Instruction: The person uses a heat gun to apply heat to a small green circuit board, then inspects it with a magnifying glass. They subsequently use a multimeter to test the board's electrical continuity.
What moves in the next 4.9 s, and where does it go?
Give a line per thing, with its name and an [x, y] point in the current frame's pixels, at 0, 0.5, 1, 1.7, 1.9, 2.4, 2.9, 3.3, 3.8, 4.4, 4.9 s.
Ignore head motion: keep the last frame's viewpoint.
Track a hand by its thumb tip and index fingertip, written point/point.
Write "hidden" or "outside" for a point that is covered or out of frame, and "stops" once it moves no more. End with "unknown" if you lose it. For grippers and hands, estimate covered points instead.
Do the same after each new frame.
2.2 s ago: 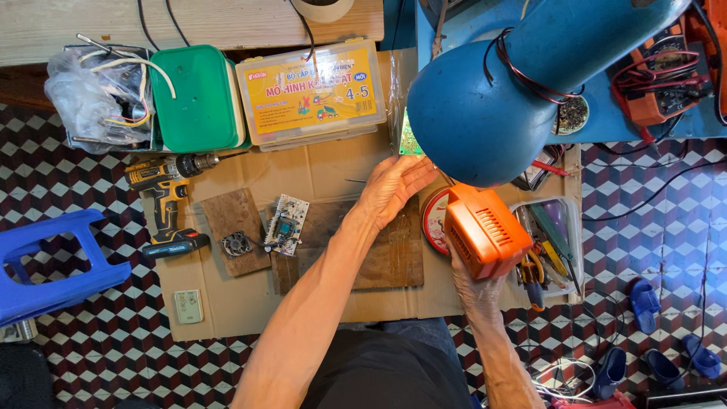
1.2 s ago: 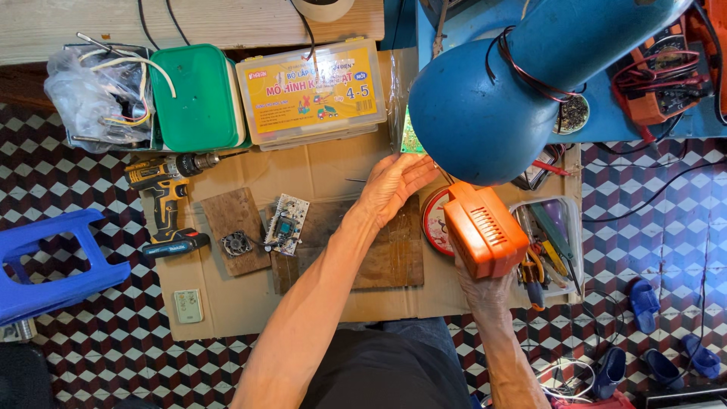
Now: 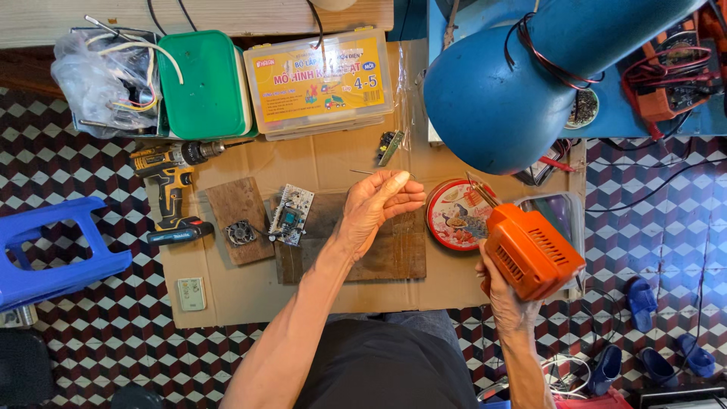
orange soldering gun: [529, 252] [524, 267] [499, 242] [473, 202] stops
left hand: [397, 177]/[408, 181] [408, 184]/[417, 186] [399, 198]/[407, 198] [421, 207]/[426, 199] [458, 205]/[460, 190] [476, 193]/[472, 180] [466, 191]/[471, 181] [463, 188]/[461, 182] [453, 177]/[453, 171] [455, 183]/[458, 173] [447, 175]/[461, 168]
right hand: [483, 252]/[491, 248] [486, 267]/[482, 266] [477, 242]/[466, 241] [498, 230]/[489, 222] [508, 209]/[490, 197] [505, 195]/[483, 188] [498, 175]/[476, 177] [483, 182]/[463, 182] [474, 178]/[454, 179] [477, 174]/[458, 176] [477, 173]/[461, 174]

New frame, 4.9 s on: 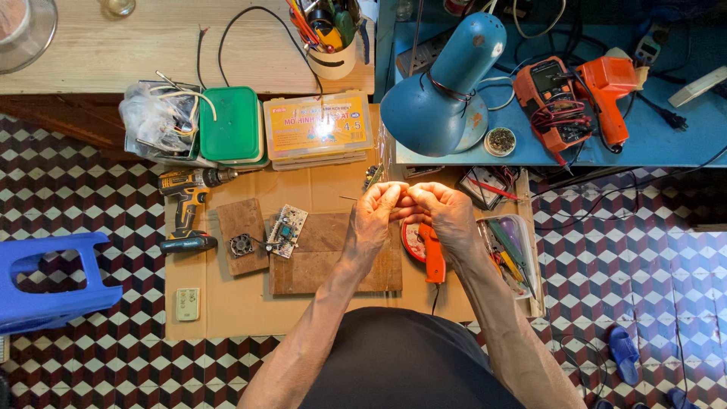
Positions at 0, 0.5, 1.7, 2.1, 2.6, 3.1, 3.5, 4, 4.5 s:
orange multimeter with leads: [553, 106] [553, 106] [553, 106] [553, 106] [551, 100] [557, 117] [584, 169] [357, 244] [346, 256]
left hand: [396, 188]/[406, 188] [400, 194]/[406, 189] [409, 200]/[416, 197] [373, 231]/[375, 227] [331, 282]/[329, 282] [346, 274]/[350, 274] [349, 264]/[354, 262] [301, 234]/[306, 229] [325, 246]/[331, 236]
right hand: [416, 189]/[407, 192] [418, 189]/[408, 196] [429, 208]/[416, 208] [553, 161]/[576, 153] [533, 140]/[575, 103] [561, 132]/[562, 128] [573, 224]/[591, 181] [352, 274]/[375, 249] [355, 272]/[367, 261]

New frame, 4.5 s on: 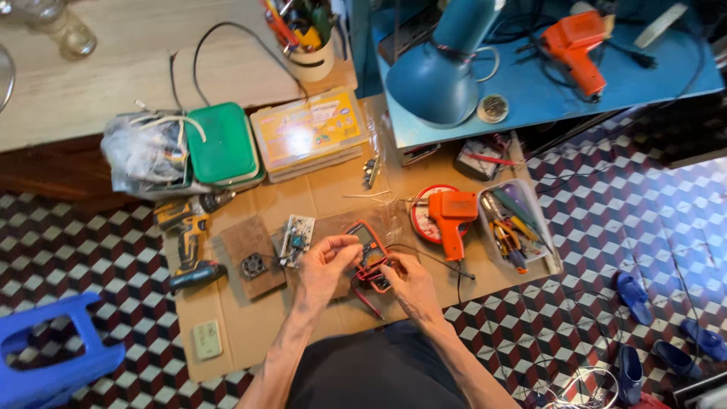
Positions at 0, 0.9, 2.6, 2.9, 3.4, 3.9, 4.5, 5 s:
orange multimeter with leads: [370, 256] hidden [394, 247] stops
black magnifying glass with clip stand: hidden hidden outside [629, 66] [437, 244] [480, 184] [495, 176] [440, 174]
left hand: [355, 246]/[356, 237] [411, 245]/[413, 238] unknown
right hand: [384, 269]/[391, 257] [362, 258]/[376, 244] outside [674, 54]/[645, 75] [453, 269]/[445, 267] [483, 210]/[469, 206] [505, 196]/[488, 186] [450, 188]/[432, 197]

